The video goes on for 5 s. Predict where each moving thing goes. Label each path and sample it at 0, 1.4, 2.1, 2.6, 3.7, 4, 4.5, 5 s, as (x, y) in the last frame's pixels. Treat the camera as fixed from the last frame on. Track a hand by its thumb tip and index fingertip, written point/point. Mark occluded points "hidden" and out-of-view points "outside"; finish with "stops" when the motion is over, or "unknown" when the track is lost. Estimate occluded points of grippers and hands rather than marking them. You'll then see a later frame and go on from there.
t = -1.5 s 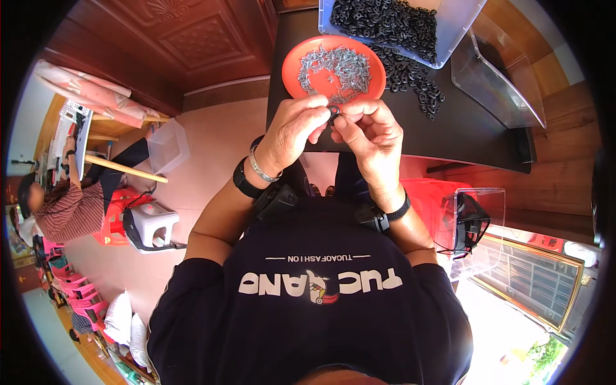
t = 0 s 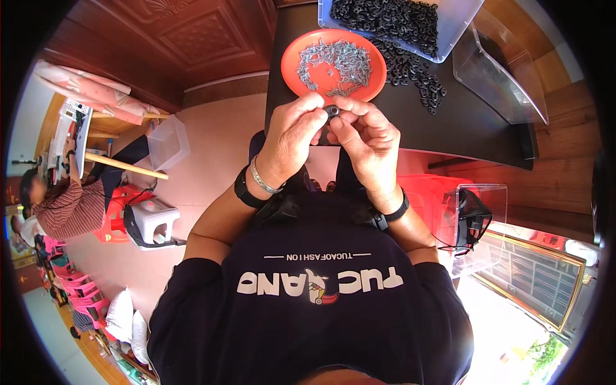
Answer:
small black plastic clip: hidden hidden hidden hidden hidden hidden (329, 130) (296, 114)
left hand: (321, 111)/(321, 122) (333, 135)/(331, 107) (332, 120)/(336, 102) (327, 130)/(328, 120) (316, 110)/(328, 123) (334, 128)/(340, 141) (325, 126)/(330, 134) (290, 113)/(294, 118)
right hand: (336, 124)/(336, 100) (342, 130)/(340, 107) (417, 80)/(420, 72) (444, 78)/(443, 76) (381, 106)/(375, 99) (352, 139)/(344, 132) (337, 139)/(329, 124) (353, 85)/(353, 81)

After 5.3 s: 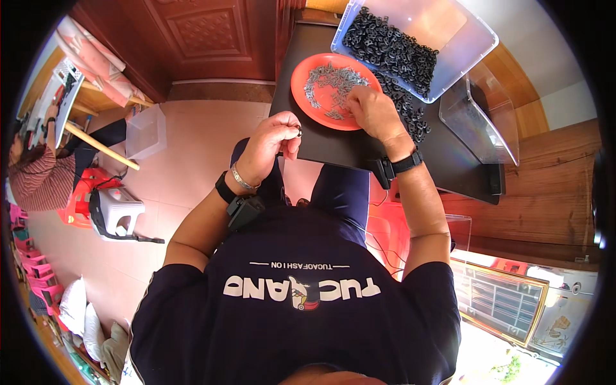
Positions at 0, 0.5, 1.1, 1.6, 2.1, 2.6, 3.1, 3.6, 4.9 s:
small black plastic clip: (298, 132) (300, 129) (300, 131) (307, 131) (313, 129) (314, 137) (314, 139) (311, 140) (303, 130)
left hand: (295, 128)/(296, 134) (296, 127)/(298, 133) (295, 129)/(297, 134) (303, 128)/(304, 133) (307, 128)/(307, 133) (309, 142)/(306, 138) (306, 141)/(308, 142) (307, 142)/(305, 139) (303, 132)/(302, 140)
right hand: (351, 104)/(352, 102) (338, 103)/(336, 102) (350, 91)/(350, 88) (354, 89)/(351, 85) (349, 103)/(348, 99) (325, 140)/(324, 133) (329, 142)/(326, 135) (321, 147)/(317, 144) (328, 142)/(322, 135)

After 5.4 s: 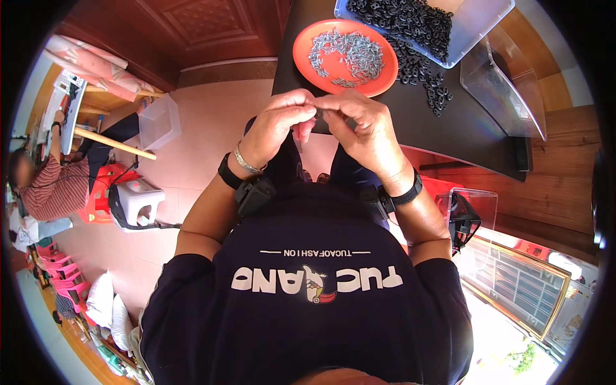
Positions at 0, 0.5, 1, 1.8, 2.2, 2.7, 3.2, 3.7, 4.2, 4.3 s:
small black plastic clip: (318, 90) (327, 78) (336, 68) (319, 81) (321, 85) (322, 88) (322, 89) (322, 92) (326, 93) (327, 97)
left hand: (309, 104)/(312, 116) (314, 95)/(324, 106) (326, 64)/(334, 71) (318, 86)/(317, 93) (319, 88)/(321, 99) (320, 93)/(321, 101) (320, 95)/(320, 103) (320, 99)/(323, 103) (308, 82)/(325, 105) (314, 86)/(325, 107)
right hand: (330, 113)/(322, 102) (332, 103)/(322, 97) (345, 70)/(343, 68) (344, 77)/(342, 72) (342, 82)/(342, 73) (337, 86)/(336, 79) (334, 88)/(334, 80) (332, 95)/(329, 88) (340, 93)/(337, 85) (339, 96)/(333, 89)

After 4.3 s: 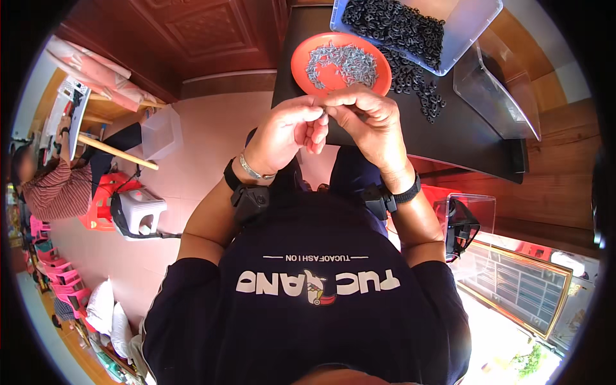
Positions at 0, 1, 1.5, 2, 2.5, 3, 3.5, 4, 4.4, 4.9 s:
small black plastic clip: (323, 109) (298, 102) (301, 108) (337, 106) (331, 105) (330, 104) (334, 108) stops
small silver metal pin: hidden (304, 98) (305, 104) (341, 103) (340, 104) (339, 105) (338, 105) stops
small black plastic ring piece: hidden hidden hidden (388, 90) (343, 108) (340, 113) (345, 99) (347, 102) (339, 113) (343, 105)
left hand: (311, 98)/(322, 118) (294, 102)/(298, 113) (296, 106)/(300, 117) (330, 106)/(336, 115) (322, 104)/(333, 113) (322, 102)/(331, 109) (332, 110)/(332, 117) (329, 110)/(330, 119) stops
right hand: (334, 107)/(329, 101) (414, 92)/(414, 84) (404, 84)/(406, 82) (400, 89)/(390, 84) (351, 109)/(346, 99) (348, 117)/(347, 108) (355, 103)/(352, 96) (358, 104)/(351, 98) (345, 111)/(340, 102) (350, 109)/(347, 96)

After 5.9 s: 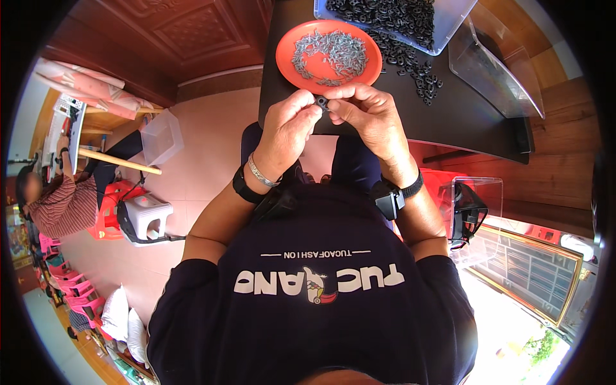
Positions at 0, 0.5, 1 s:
small black plastic ring piece: (323, 102) (330, 104) (333, 110)
left hand: (316, 107)/(314, 119) (320, 105)/(318, 117) (321, 117)/(322, 102)
right hand: (333, 105)/(327, 96) (327, 118)/(329, 96) (333, 125)/(331, 102)

